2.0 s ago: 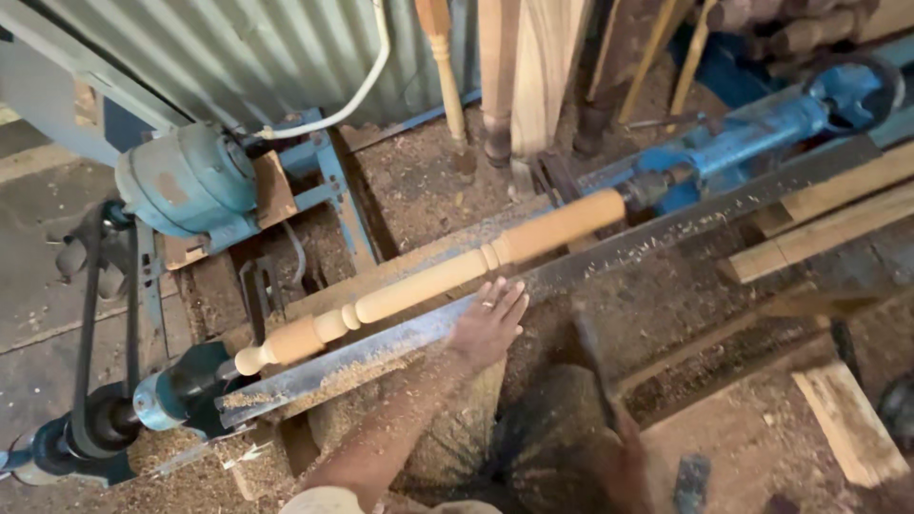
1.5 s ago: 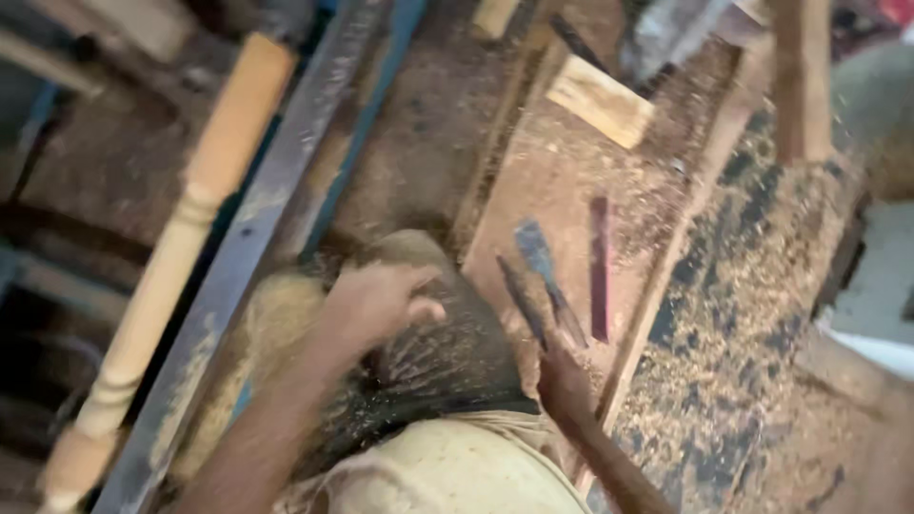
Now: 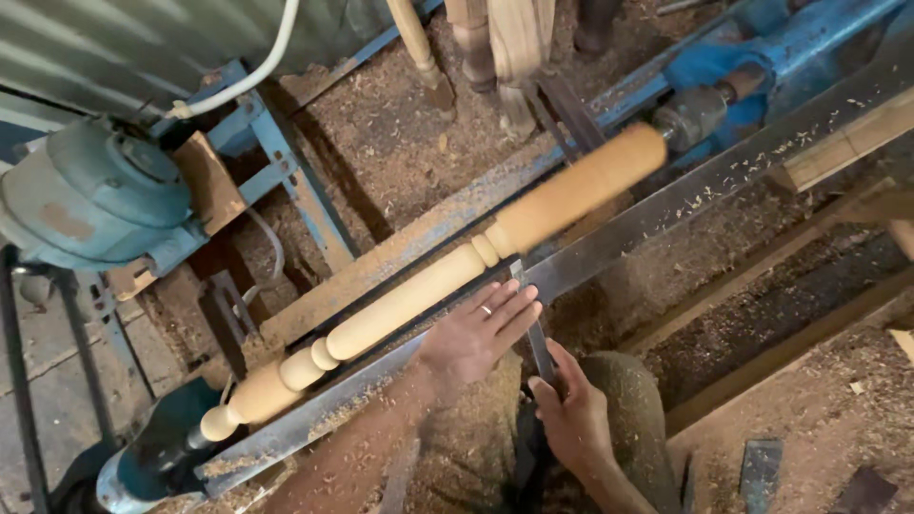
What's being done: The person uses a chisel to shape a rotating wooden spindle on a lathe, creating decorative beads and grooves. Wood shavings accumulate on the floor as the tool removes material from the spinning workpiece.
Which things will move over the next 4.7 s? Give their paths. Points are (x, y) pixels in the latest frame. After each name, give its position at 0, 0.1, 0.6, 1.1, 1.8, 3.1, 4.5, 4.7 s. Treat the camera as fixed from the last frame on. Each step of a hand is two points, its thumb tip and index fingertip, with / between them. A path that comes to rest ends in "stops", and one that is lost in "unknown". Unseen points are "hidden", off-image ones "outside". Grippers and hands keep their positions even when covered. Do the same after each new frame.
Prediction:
left hand: (498, 345)/(535, 303) (502, 337)/(534, 295) (502, 332)/(527, 290) (501, 334)/(526, 290) (502, 335)/(526, 286) (509, 331)/(531, 296) stops
right hand: (536, 383)/(547, 345) (535, 390)/(543, 347) (536, 393)/(543, 355) (531, 395)/(539, 355) (531, 389)/(540, 350) (537, 378)/(527, 354) (541, 379)/(530, 353) (554, 377)/(542, 354)

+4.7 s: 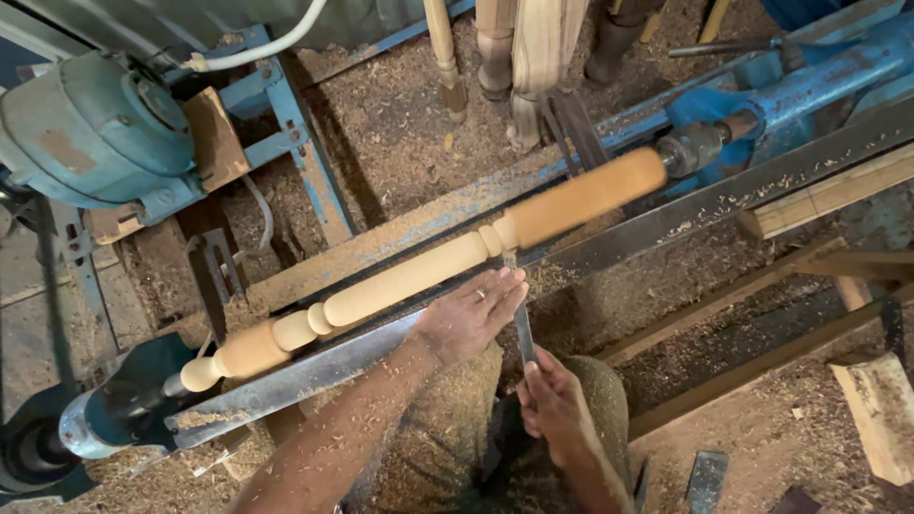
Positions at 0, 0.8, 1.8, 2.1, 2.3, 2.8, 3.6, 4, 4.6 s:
flat steel chisel: (524, 336) (553, 322) (569, 297) (570, 294) (565, 304) (527, 330) (524, 346) (544, 322) (526, 335)
left hand: (495, 320)/(521, 284) (492, 322)/(533, 282) (504, 319)/(535, 278) (506, 319)/(536, 276) (511, 318)/(532, 277) (515, 317)/(515, 281) (518, 338)/(529, 297) (523, 335)/(530, 290) (519, 327)/(522, 284)
right hand: (528, 367)/(518, 346) (570, 352)/(552, 340) (594, 314)/(575, 296) (597, 312)/(576, 288) (589, 323)/(575, 299) (534, 360)/(534, 326) (532, 372)/(528, 350) (558, 349)/(549, 317) (531, 359)/(530, 329)

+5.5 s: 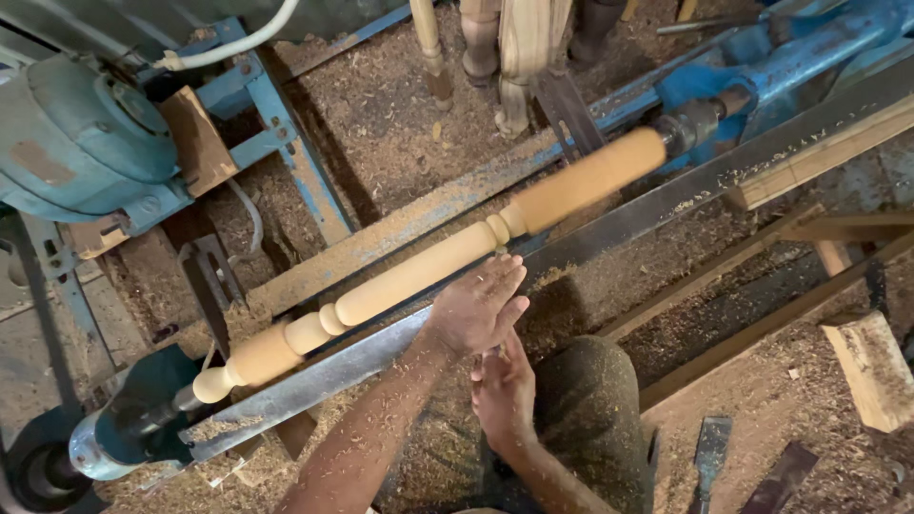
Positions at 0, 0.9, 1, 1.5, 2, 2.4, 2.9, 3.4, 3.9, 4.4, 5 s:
flat steel chisel: (498, 340) (547, 315) (552, 310) (566, 297) (532, 322) (520, 327) (505, 336) (534, 323) (556, 302) (552, 310) (563, 297)
left hand: (523, 303)/(518, 268) (531, 318)/(533, 271) (531, 320)/(533, 269) (534, 322)/(541, 267) (530, 316)/(525, 270) (527, 314)/(520, 271) (524, 312)/(516, 267) (528, 318)/(523, 268) (529, 323)/(532, 268) (528, 330)/(541, 278) (535, 324)/(536, 272)
right hand: (489, 349)/(494, 319) (559, 337)/(547, 307) (565, 332)/(549, 301) (584, 319)/(567, 287) (539, 345)/(534, 312) (517, 354)/(519, 320) (493, 358)/(498, 324) (540, 345)/(533, 315) (571, 326)/(555, 295) (566, 331)/(549, 308) (581, 303)/(567, 288)

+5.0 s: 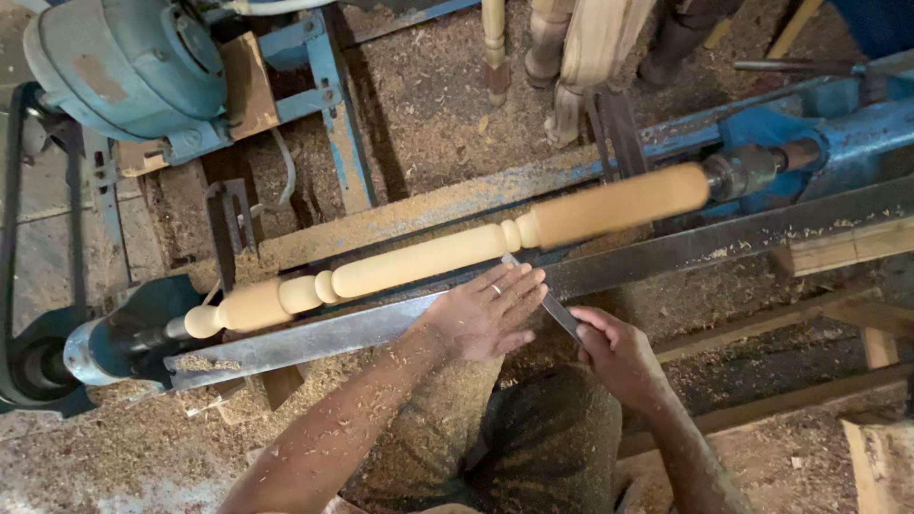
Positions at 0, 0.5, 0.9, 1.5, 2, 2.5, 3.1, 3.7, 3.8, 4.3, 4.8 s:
flat steel chisel: (564, 318) (551, 318) (539, 337) (721, 483) (548, 351) (542, 345) (539, 344) (539, 343) (540, 343) (549, 340) (539, 342)
left hand: (528, 339)/(541, 286) (526, 335)/(531, 282) (521, 334)/(527, 289) (600, 434)/(604, 407) (504, 346)/(544, 320) (518, 323)/(541, 300) (517, 317)/(545, 290) (519, 321)/(545, 290) (519, 321)/(543, 289) (517, 321)/(548, 286) (517, 319)/(540, 288)
right hand: (582, 328)/(572, 310) (571, 337)/(564, 311) (548, 360)/(551, 333) (648, 485)/(660, 461) (555, 381)/(541, 389) (553, 402)/(553, 388) (553, 391)/(549, 365) (550, 394)/(545, 366) (550, 392)/(545, 363) (565, 384)/(556, 354) (549, 385)/(541, 359)

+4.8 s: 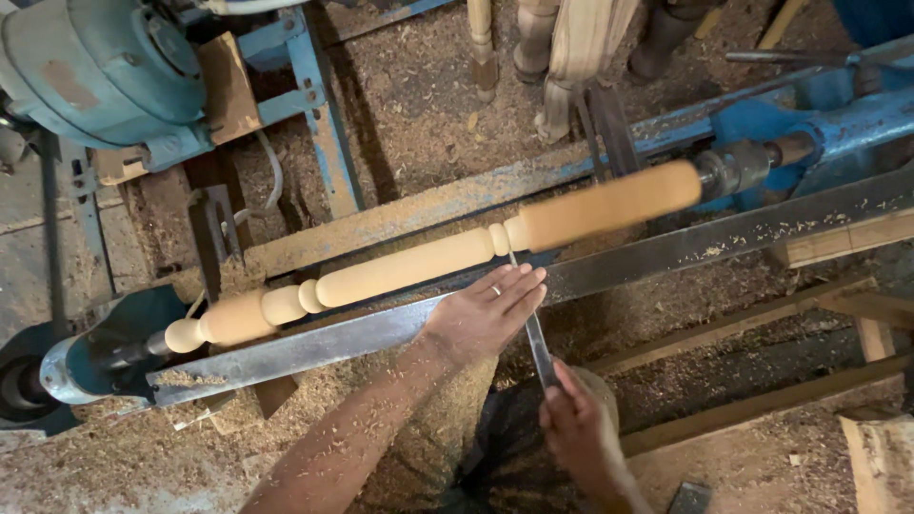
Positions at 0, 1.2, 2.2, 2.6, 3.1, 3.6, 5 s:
flat steel chisel: (537, 343) (526, 348) (559, 334) (571, 327) (588, 309) (608, 411) outside
left hand: (514, 319)/(538, 287) (497, 321)/(529, 289) (504, 317)/(539, 282) (507, 315)/(540, 281) (512, 317)/(544, 278) (543, 457)/(562, 432) outside
right hand: (547, 386)/(539, 359) (535, 388)/(531, 356) (586, 372)/(570, 343) (603, 358)/(585, 332) (626, 336)/(606, 310) (630, 482)/(641, 447) outside

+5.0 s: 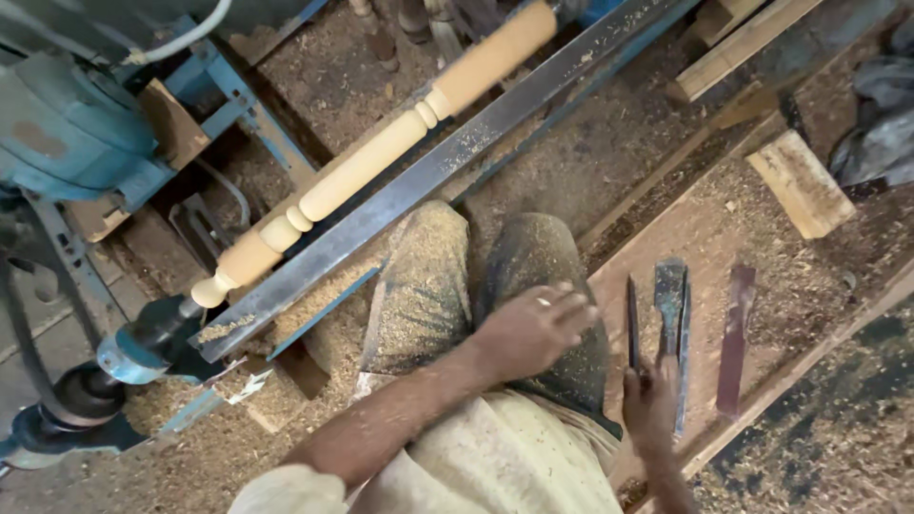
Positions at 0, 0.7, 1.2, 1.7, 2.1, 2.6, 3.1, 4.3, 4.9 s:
dark narrow turning gouge: (633, 336) (479, 239) (479, 222) (483, 215) (480, 225) (471, 232) (479, 225) (473, 230) (492, 214)
left hand: (582, 345)/(593, 315) (445, 246)/(443, 207) (444, 203)/(459, 171) (449, 200)/(454, 172) (449, 204)/(452, 174) (446, 204)/(451, 170) (447, 207)/(451, 172) (446, 216)/(451, 179) (445, 202)/(442, 178)
right hand: (631, 373)/(640, 357) (505, 278)/(498, 269) (501, 259)/(497, 238) (517, 248)/(509, 225) (503, 257)/(495, 238) (484, 267)/(482, 247) (496, 254)/(491, 233) (489, 268)/(486, 241) (524, 231)/(507, 211)

